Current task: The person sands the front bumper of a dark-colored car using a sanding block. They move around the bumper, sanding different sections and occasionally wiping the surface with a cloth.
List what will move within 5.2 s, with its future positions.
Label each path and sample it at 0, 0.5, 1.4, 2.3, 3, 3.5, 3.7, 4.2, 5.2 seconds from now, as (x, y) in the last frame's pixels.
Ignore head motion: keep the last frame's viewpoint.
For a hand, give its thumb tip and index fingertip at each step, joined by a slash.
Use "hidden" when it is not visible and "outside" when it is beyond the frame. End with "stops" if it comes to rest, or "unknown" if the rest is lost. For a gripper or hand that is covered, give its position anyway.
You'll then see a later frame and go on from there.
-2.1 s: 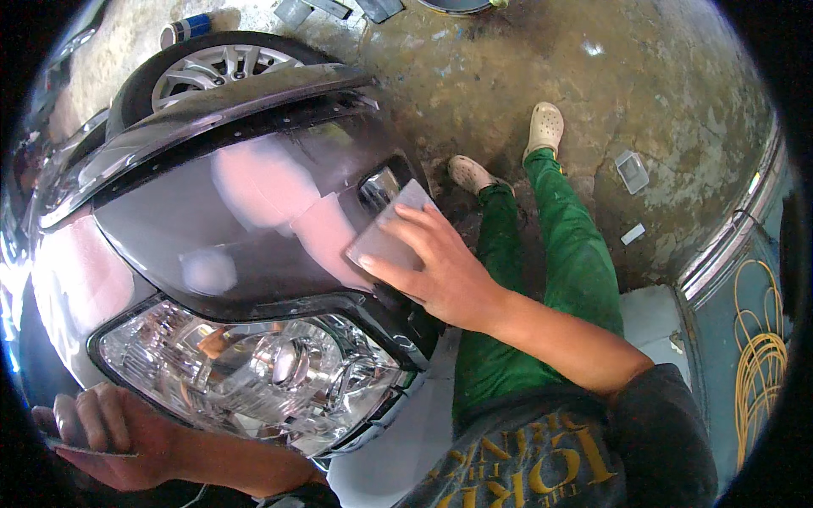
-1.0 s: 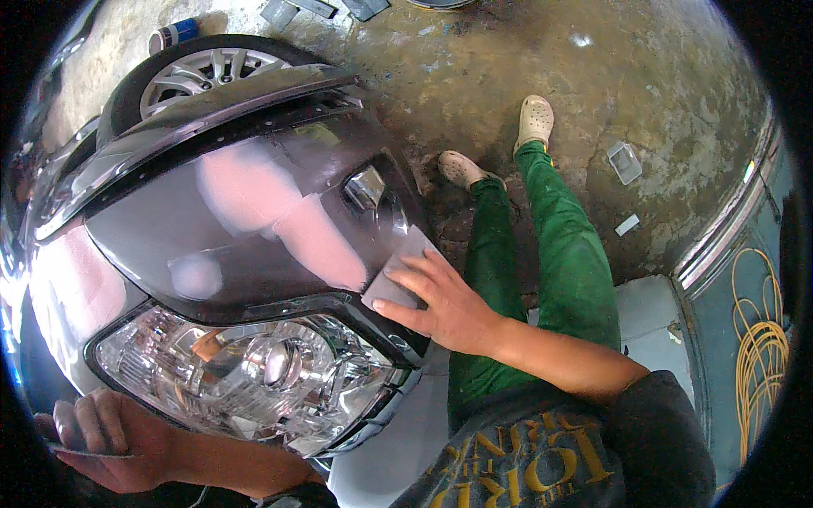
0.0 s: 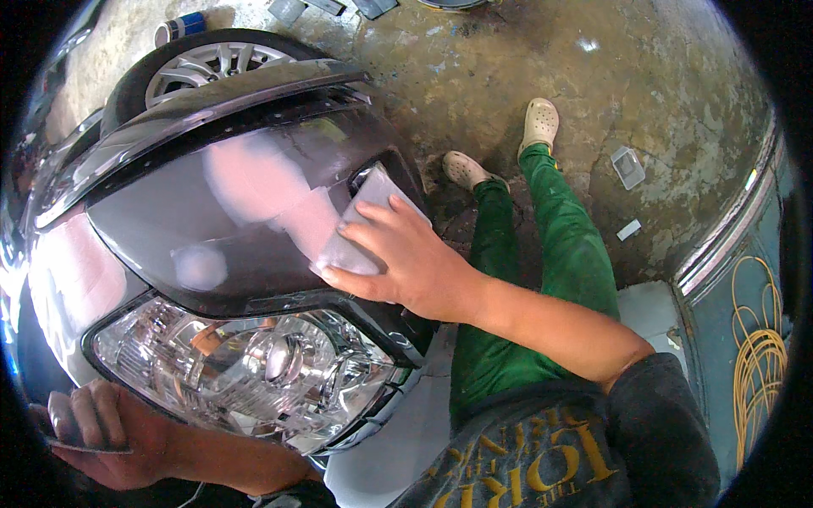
light grey metal putty spreader: (366, 229) (386, 226) (430, 242) (348, 173) (463, 169) hidden hidden hidden (671, 50)
dark metal putty spreader: (84, 446) (84, 447) (89, 449) (90, 449) (71, 392) (612, 483) outside hidden (554, 32)
right hand: (374, 282)/(328, 278) (397, 260)/(361, 238) (437, 277)/(405, 254) (336, 225)/(300, 200) (469, 197)/(446, 159) unknown

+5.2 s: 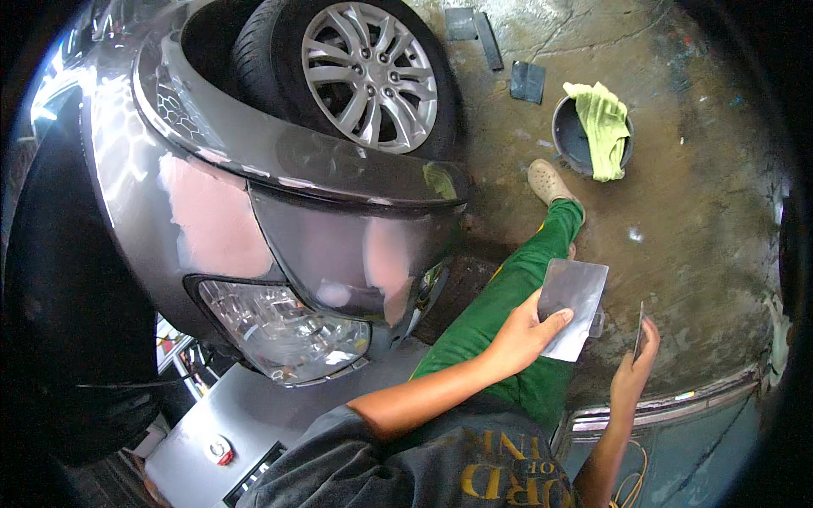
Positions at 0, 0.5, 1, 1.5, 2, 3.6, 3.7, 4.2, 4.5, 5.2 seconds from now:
light grey metal putty spreader: (639, 333) (633, 304) (597, 309) (272, 349) (233, 358) outside outside outside hidden hidden
dark metal putty spreader: (570, 309) (561, 296) (551, 389) (304, 414) (267, 418) (370, 474) (309, 457) outside (450, 492) (504, 248)
left hand: (568, 309)/(570, 294) (558, 297)/(558, 289) (539, 398)/(554, 357) (297, 424)/(273, 387) (252, 425)/(235, 382) (347, 474)/(363, 447) (301, 468)/(305, 436) outside/(186, 503) outside/(466, 475) (516, 286)/(493, 257)
right hand: (632, 358)/(645, 321) (627, 322)/(638, 296) (625, 326)/(607, 304) (346, 341)/(349, 276) (285, 277)/(285, 210) outside outside outside unknown

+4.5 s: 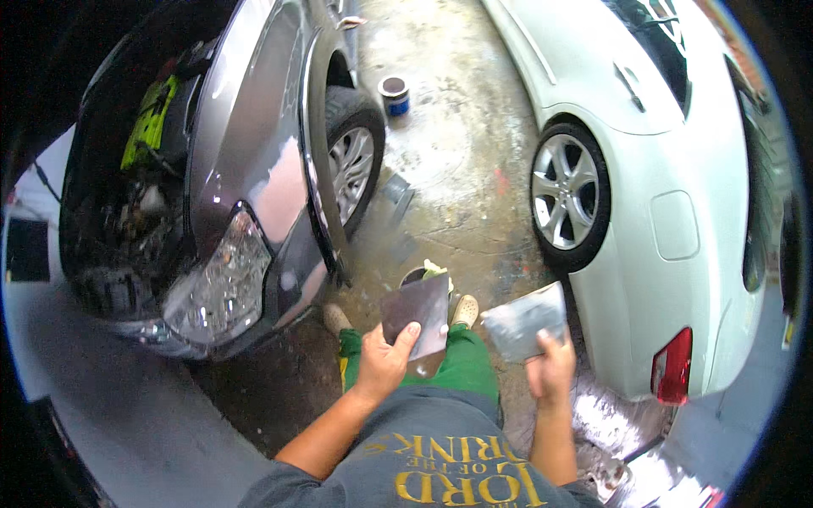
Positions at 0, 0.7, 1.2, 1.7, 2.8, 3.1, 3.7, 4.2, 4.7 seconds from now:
light grey metal putty spreader: (526, 324) (464, 234) (353, 164) (333, 151) stops
dark metal putty spreader: (415, 317) (395, 296) (366, 246) (371, 240) stops
left hand: (412, 326)/(413, 321) (395, 311)/(385, 300) (368, 256)/(360, 247) (370, 248)/(366, 241) (371, 247)/(372, 245) stops
right hand: (539, 334)/(542, 306) (523, 189)/(454, 187) (377, 189)/(342, 176) (357, 169)/(325, 170) (361, 165)/(328, 170) (363, 167)/(329, 171) (358, 174)/(333, 174) (351, 171)/(333, 174) (349, 170)/(332, 172)

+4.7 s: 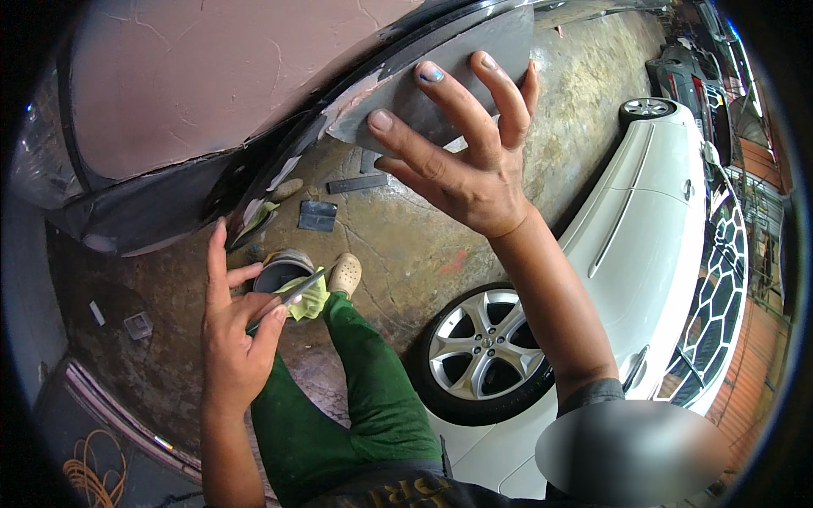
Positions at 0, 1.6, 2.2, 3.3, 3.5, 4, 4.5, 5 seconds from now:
light grey metal putty spreader: (434, 89) (414, 106) (467, 142) (480, 93) (504, 98) (448, 142) (398, 260) (295, 471)
dark metal putty spreader: (287, 298) (291, 297) (289, 299) (293, 296) (297, 296) (292, 298) (287, 306) (228, 403)
left hand: (278, 309)/(279, 300) (278, 313)/(280, 297) (271, 316)/(259, 270) (267, 319)/(242, 243) (268, 320)/(243, 245) (270, 320)/(259, 261) (263, 333)/(261, 289) (220, 410)/(223, 379)
right hand: (393, 162)/(370, 136) (368, 184)/(349, 154) (410, 216)/(383, 177) (458, 151)/(407, 124) (468, 143)/(439, 105) (399, 201)/(432, 116) (385, 314)/(395, 244) outside/(276, 474)

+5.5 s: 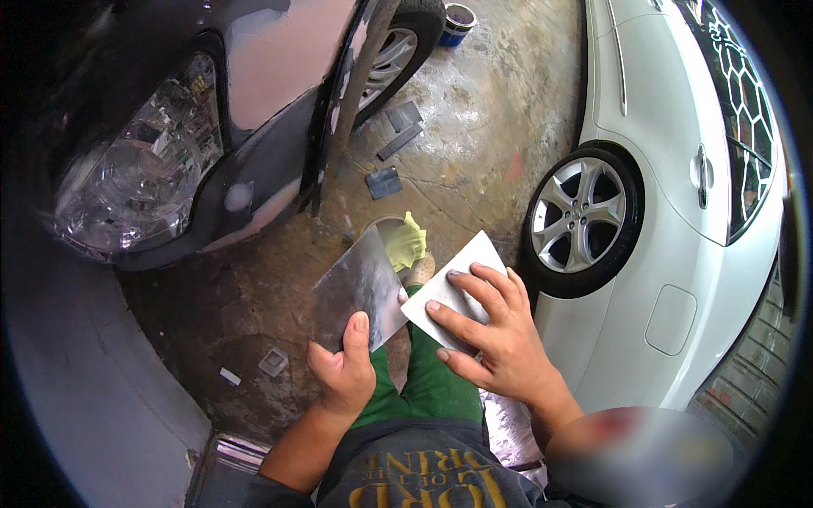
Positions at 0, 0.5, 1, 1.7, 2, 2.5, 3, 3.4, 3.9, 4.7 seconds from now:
light grey metal putty spreader: (460, 295) (502, 270) (476, 174) (371, 154) (369, 146) (362, 146) (374, 142) (369, 141) (370, 138) (377, 150)
dark metal putty spreader: (358, 296) (377, 296) (350, 220) (361, 218) (363, 220) (362, 221) (362, 221) (364, 221) (364, 222) (356, 230)
left hand: (358, 321)/(338, 286) (368, 307)/(356, 281) (344, 232)/(332, 217) (354, 222)/(353, 217) (354, 224)/(355, 219) (355, 225)/(353, 219) (355, 225)/(353, 220) (356, 227)/(354, 221) stops
right hand: (447, 357)/(432, 313) (538, 286)/(502, 247) (477, 204)/(485, 155) (385, 199)/(351, 190) (379, 193)/(352, 185) (374, 193)/(348, 184) (380, 186)/(356, 180) (377, 185)/(353, 178) (376, 181)/(355, 173) (375, 187)/(357, 179)

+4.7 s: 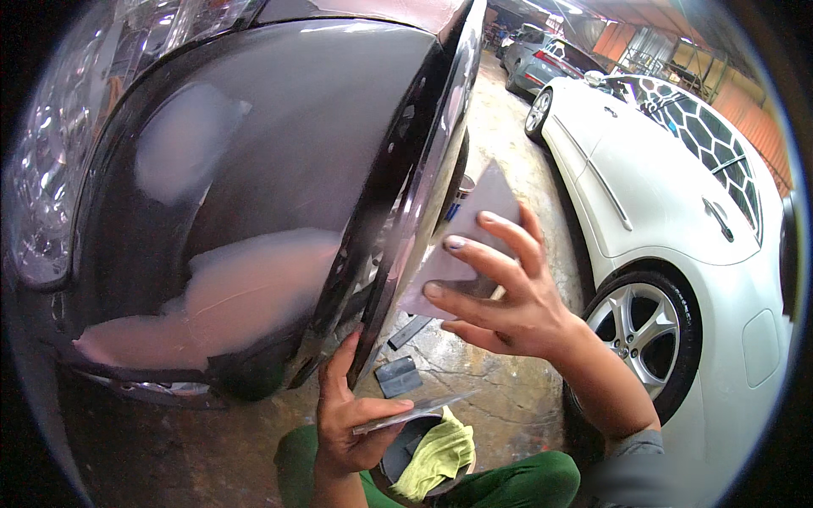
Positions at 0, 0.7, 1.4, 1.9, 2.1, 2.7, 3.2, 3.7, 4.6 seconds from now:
light grey metal putty spreader: (465, 244) (488, 216) (497, 197) (517, 188) (483, 256) (470, 276) (523, 327) (601, 331) (548, 354)
dark metal putty spreader: (417, 411) (428, 406) (429, 405) (427, 405) (422, 409) (422, 410) (401, 399) (424, 416) (513, 361)
left hand: (410, 417)/(409, 406) (412, 414)/(413, 404) (414, 415)/(414, 406) (412, 415)/(411, 404) (409, 415)/(408, 404) (407, 418)/(405, 407) (394, 412)/(395, 399) (427, 429)/(427, 418) (504, 358)/(488, 341)
right hand: (452, 326)/(432, 297) (472, 298)/(442, 282) (470, 284)/(443, 255) (494, 277)/(478, 214) (477, 317)/(474, 242) (466, 335)/(455, 269) (539, 367)/(526, 306) (632, 344)/(610, 312) (537, 378)/(536, 362)

